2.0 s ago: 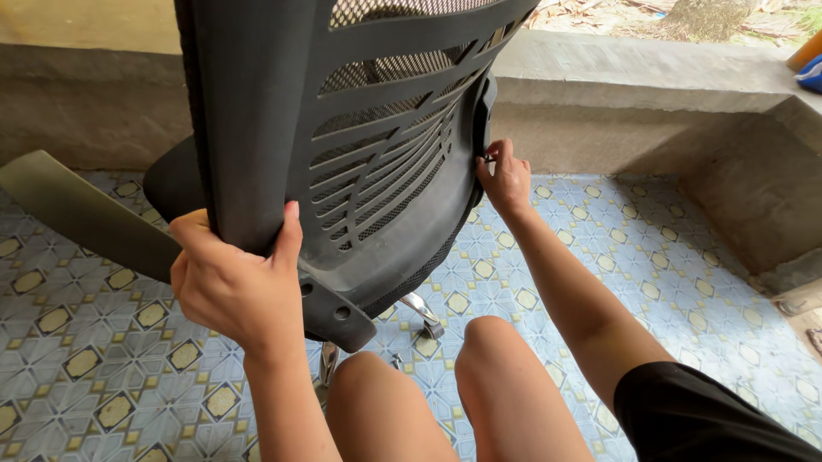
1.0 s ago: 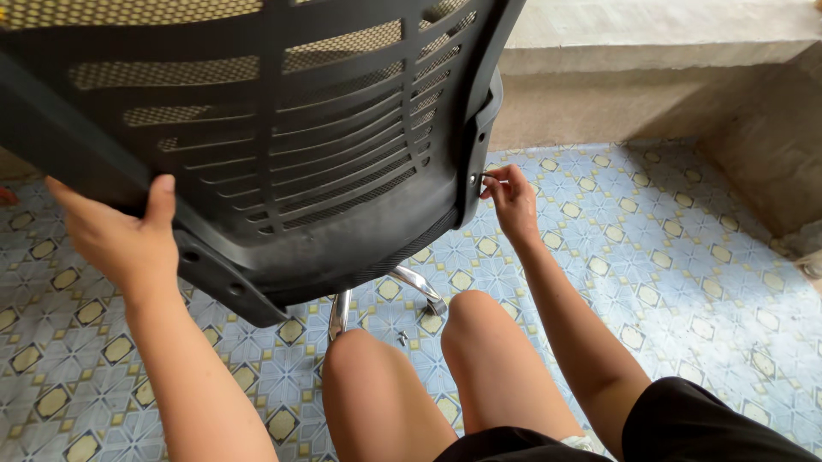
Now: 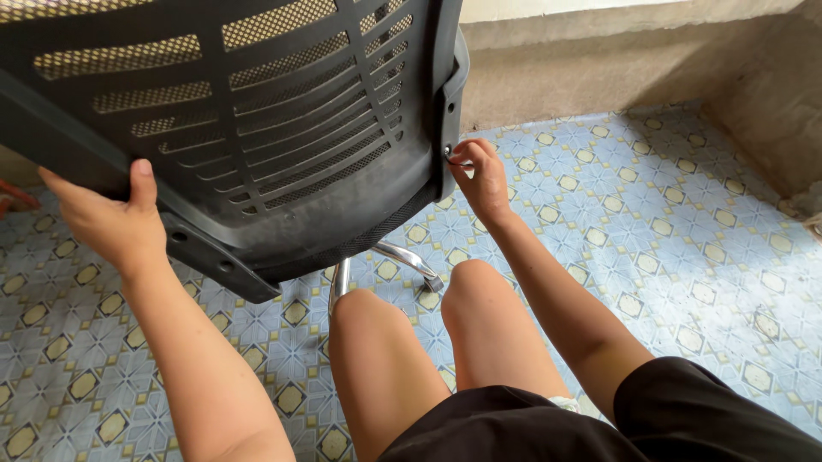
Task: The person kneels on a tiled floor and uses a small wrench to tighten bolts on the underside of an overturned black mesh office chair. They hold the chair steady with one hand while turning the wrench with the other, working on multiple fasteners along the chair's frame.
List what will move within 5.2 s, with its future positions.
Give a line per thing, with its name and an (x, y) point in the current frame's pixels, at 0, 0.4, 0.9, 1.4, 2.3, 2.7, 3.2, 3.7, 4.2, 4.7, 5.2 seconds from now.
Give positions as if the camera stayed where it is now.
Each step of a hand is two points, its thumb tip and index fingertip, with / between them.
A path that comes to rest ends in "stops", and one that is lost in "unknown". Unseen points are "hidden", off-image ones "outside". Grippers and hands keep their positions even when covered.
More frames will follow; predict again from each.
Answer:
black mesh office chair: (257, 128) (255, 129) (252, 128) (248, 127) (252, 130) (248, 128) (249, 131) (247, 131) (258, 145) (304, 150) (311, 148)
small black hex wrench: (456, 163) (455, 161) (445, 156) (450, 169) (452, 156) (447, 158) (447, 165) (457, 154) (452, 185) (446, 221) hidden
left hand: (143, 184)/(55, 158) (140, 183)/(50, 158) (135, 184)/(50, 157) (134, 184)/(48, 159) (136, 186)/(53, 163) (133, 186)/(54, 162) (133, 182)/(48, 158) (130, 186)/(47, 163) (92, 166)/outside (424, 267)/(390, 237) (368, 268)/(335, 241)
right hand: (452, 164)/(457, 156) (449, 163)/(455, 162) (441, 163)/(450, 160) (449, 175)/(460, 172) (457, 158)/(455, 148) (453, 152)/(448, 150) (449, 176)/(458, 174) (467, 152)/(472, 146) (463, 178)/(445, 174) (428, 236)/(421, 199) (379, 254)/(365, 230)

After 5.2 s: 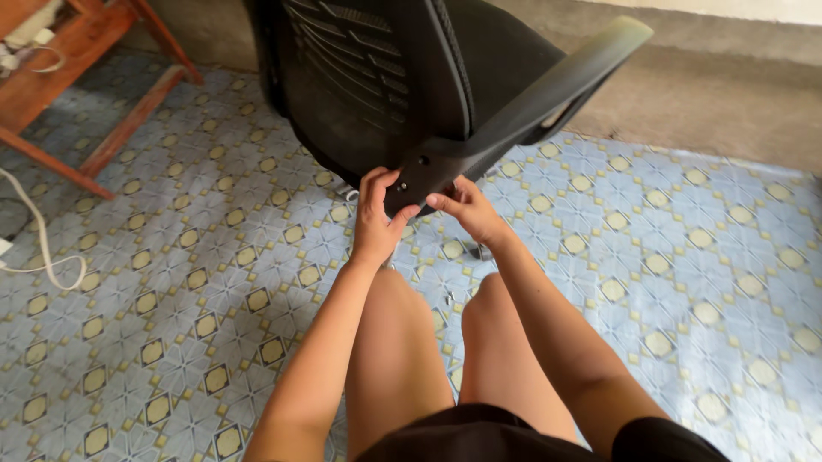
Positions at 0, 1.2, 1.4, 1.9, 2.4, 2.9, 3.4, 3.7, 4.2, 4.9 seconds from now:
black mesh office chair: (405, 83) (414, 77) (395, 77) (375, 71) (380, 70) (378, 67) (369, 67) (371, 67) (371, 66) (373, 56)
small black hex wrench: hidden hidden hidden hidden hidden hidden hidden hidden (583, 137) (553, 127)
left hand: (417, 208)/(396, 173) (469, 178)/(458, 172) (505, 169)/(491, 163) (549, 152)/(533, 136) (551, 161)/(545, 133) (553, 144)/(544, 129) (551, 146)/(541, 118) (493, 183)/(491, 131) (465, 187)/(471, 133) (486, 161)/(497, 121)
right hand: (433, 201)/(430, 177) (507, 164)/(488, 162) (546, 142)/(516, 142) (587, 119)/(546, 118) (592, 123)/(553, 121) (594, 120)/(560, 120) (578, 121)/(556, 134) (578, 114)/(555, 125) (576, 148)/(579, 129) (558, 133)/(560, 129)

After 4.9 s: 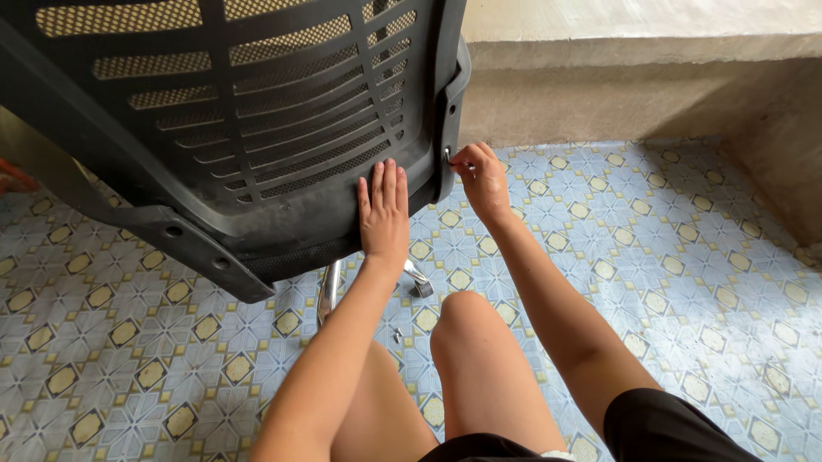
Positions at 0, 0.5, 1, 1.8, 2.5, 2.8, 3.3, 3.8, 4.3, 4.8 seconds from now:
right hand: (455, 165)/(455, 161) (457, 158)/(457, 157) (454, 170)/(457, 166) (454, 158)/(459, 160) (458, 163)/(458, 160) (457, 163)/(458, 161) (454, 167)/(463, 164) (456, 182)/(461, 179) (461, 176)/(466, 175) (461, 160)/(459, 158)

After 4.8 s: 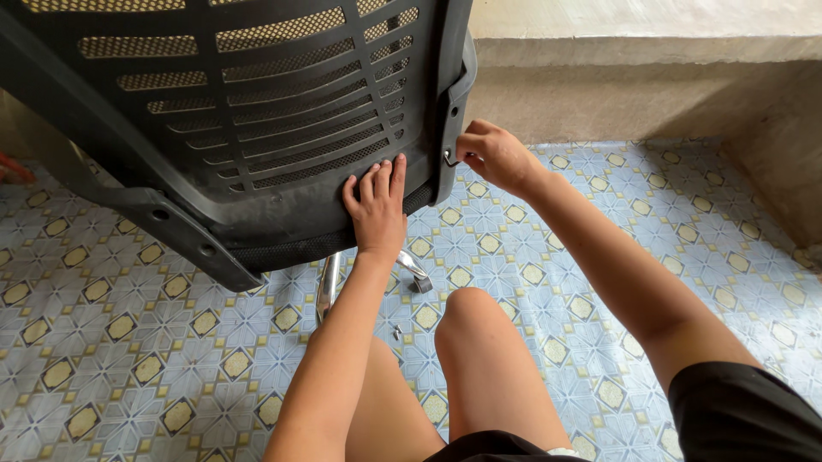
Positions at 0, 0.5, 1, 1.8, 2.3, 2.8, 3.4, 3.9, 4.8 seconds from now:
right hand: (461, 157)/(459, 155) (460, 149)/(455, 136) (459, 142)/(459, 142) (451, 147)/(460, 146) (471, 172)/(471, 169) (456, 147)/(464, 145) (455, 143)/(466, 141) (462, 176)/(456, 173) (467, 168)/(474, 166)

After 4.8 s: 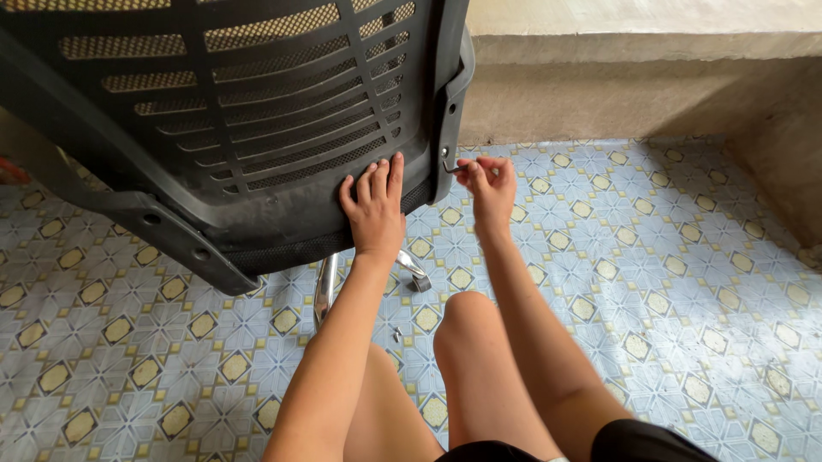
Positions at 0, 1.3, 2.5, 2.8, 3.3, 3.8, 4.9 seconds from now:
right hand: (471, 167)/(478, 165) (438, 154)/(443, 151) (471, 178)/(469, 176) (466, 161)/(477, 156) (442, 150)/(446, 140) (464, 158)/(476, 156) (455, 151)/(467, 146)

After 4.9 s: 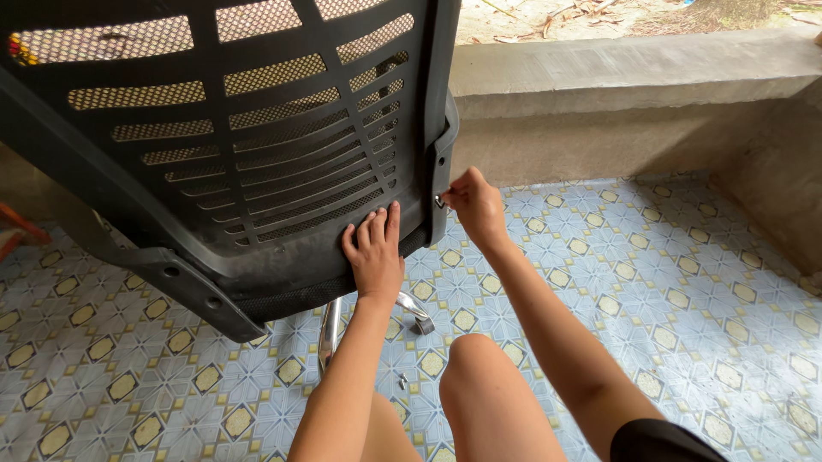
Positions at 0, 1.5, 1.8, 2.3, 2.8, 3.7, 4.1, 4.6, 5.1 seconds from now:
right hand: (446, 193)/(456, 188) (443, 188)/(456, 184) (421, 195)/(426, 190) (446, 207)/(443, 203) (448, 215)/(445, 213) (424, 204)/(427, 199) (451, 199)/(448, 197) (450, 218)/(446, 213) (454, 200)/(464, 199)

